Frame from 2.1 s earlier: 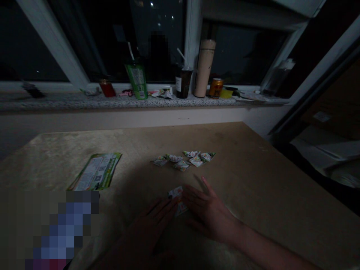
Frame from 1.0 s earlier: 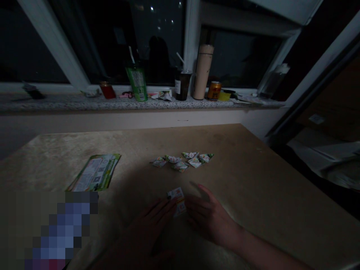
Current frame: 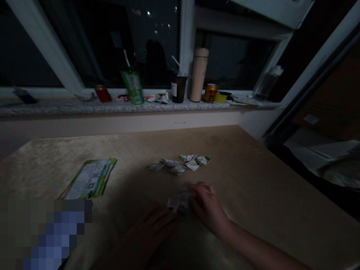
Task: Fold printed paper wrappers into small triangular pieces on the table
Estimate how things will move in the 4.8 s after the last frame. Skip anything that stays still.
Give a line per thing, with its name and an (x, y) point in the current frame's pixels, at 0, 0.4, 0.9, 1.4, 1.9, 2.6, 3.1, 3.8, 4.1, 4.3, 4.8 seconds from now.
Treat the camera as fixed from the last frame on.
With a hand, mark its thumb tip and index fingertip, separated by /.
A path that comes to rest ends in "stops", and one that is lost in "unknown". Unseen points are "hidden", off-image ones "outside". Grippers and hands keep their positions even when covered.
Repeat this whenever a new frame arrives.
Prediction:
small folded printed paper wrapper: (180, 202) (182, 205) (179, 201) (176, 205) (174, 205) (172, 201) stops
left hand: (166, 263)/(182, 225) (170, 252)/(190, 232) (169, 262)/(186, 224) (168, 251)/(175, 207) (162, 260)/(171, 213) (165, 265)/(174, 216) (166, 266)/(174, 213) (158, 257)/(172, 214) (161, 257)/(173, 216) (160, 259)/(171, 216) (160, 255)/(173, 216)
right hand: (194, 197)/(187, 191) (193, 194)/(194, 194) (185, 209)/(180, 195) (185, 208)/(174, 198) (185, 225)/(178, 208) (182, 209)/(186, 207) (173, 198)/(179, 198) (172, 199)/(178, 197) (175, 194)/(178, 196) stops

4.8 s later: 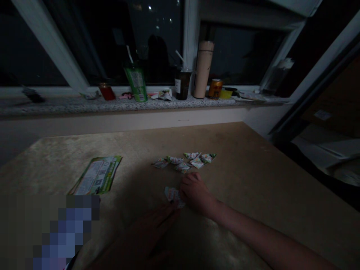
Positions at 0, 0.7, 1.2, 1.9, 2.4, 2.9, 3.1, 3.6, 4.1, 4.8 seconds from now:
small folded printed paper wrapper: (175, 197) (175, 197) (176, 196) (178, 197) (178, 197) (179, 197) (179, 196) (178, 197) (179, 198) (182, 192)
left hand: (166, 249)/(178, 212) (172, 256)/(180, 211) (176, 259)/(183, 211) unknown
right hand: (180, 192)/(182, 193) (181, 192)/(182, 193) (182, 205)/(178, 194) (191, 232)/(182, 207) (191, 231)/(180, 208) (194, 222)/(187, 203) (195, 219)/(189, 201) (197, 213)/(191, 199) (195, 215)/(191, 200) (198, 217)/(190, 207)

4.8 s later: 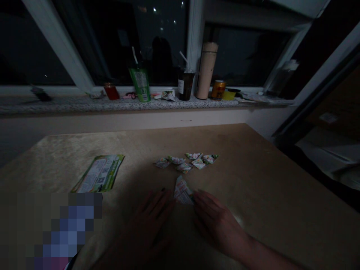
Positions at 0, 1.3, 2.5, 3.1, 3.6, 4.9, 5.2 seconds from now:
small folded printed paper wrapper: (183, 192) (186, 204) (186, 202) (185, 202) (184, 203) (185, 201) (187, 202)
left hand: (170, 234)/(177, 203) (172, 212)/(189, 200) (181, 202)/(183, 205) (182, 207)/(185, 202) (176, 206)/(183, 203) (192, 248)/(186, 209) (195, 257)/(189, 209)
right hand: (198, 218)/(191, 207) (196, 215)/(188, 203) (188, 210)/(191, 205) (188, 204)/(187, 201) (188, 205)/(186, 202) (187, 203)/(189, 201) (201, 221)/(191, 213)

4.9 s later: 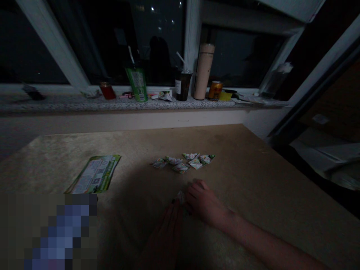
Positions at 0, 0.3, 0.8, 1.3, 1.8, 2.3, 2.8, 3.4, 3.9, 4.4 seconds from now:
left hand: (189, 248)/(183, 210) (192, 257)/(185, 210) (191, 260)/(185, 210) (192, 258)/(186, 210) (191, 256)/(184, 209) (192, 254)/(185, 208) (192, 256)/(185, 208) (193, 261)/(186, 209) (186, 266)/(176, 207) (178, 269)/(168, 211)
right hand: (184, 204)/(186, 201) (197, 221)/(188, 214) (197, 227)/(184, 216) (197, 230)/(185, 212) (197, 227)/(187, 211) (196, 232)/(184, 209) (196, 235)/(185, 212) (203, 221)/(193, 206) stops

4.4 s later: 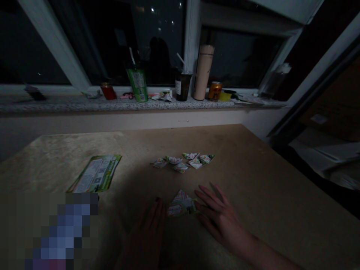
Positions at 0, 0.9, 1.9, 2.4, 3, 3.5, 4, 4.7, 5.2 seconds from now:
small folded printed paper wrapper: (182, 204) (186, 203) (181, 196) (180, 201) (180, 199) stops
left hand: (178, 266)/(168, 210) (177, 206)/(184, 192) (170, 201)/(173, 196) (164, 203)/(175, 197) (178, 239)/(186, 205) (182, 243)/(190, 205) (186, 246)/(192, 206) (184, 248)/(192, 206) (184, 249)/(192, 206)
right hand: (203, 217)/(193, 206) (196, 208)/(193, 201) (189, 197)/(194, 199) (191, 206)/(188, 205) (193, 206)/(193, 204) (193, 200)/(192, 203) (194, 199)/(192, 196) (196, 198)/(192, 196) (190, 204)/(188, 197)

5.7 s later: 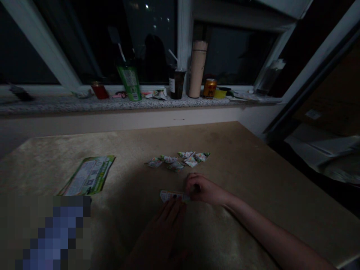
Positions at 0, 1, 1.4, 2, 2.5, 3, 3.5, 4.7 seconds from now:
left hand: (181, 248)/(188, 206) (158, 214)/(172, 201) (153, 209)/(167, 203) (158, 207)/(166, 206) (162, 209)/(166, 204) (160, 206)/(165, 205) stops
right hand: (192, 197)/(188, 197) (181, 211)/(177, 206) (176, 211)/(172, 207) (179, 211)/(175, 209) (178, 217)/(171, 214) (177, 221)/(169, 216) (175, 220)/(167, 214) (173, 223)/(169, 217)

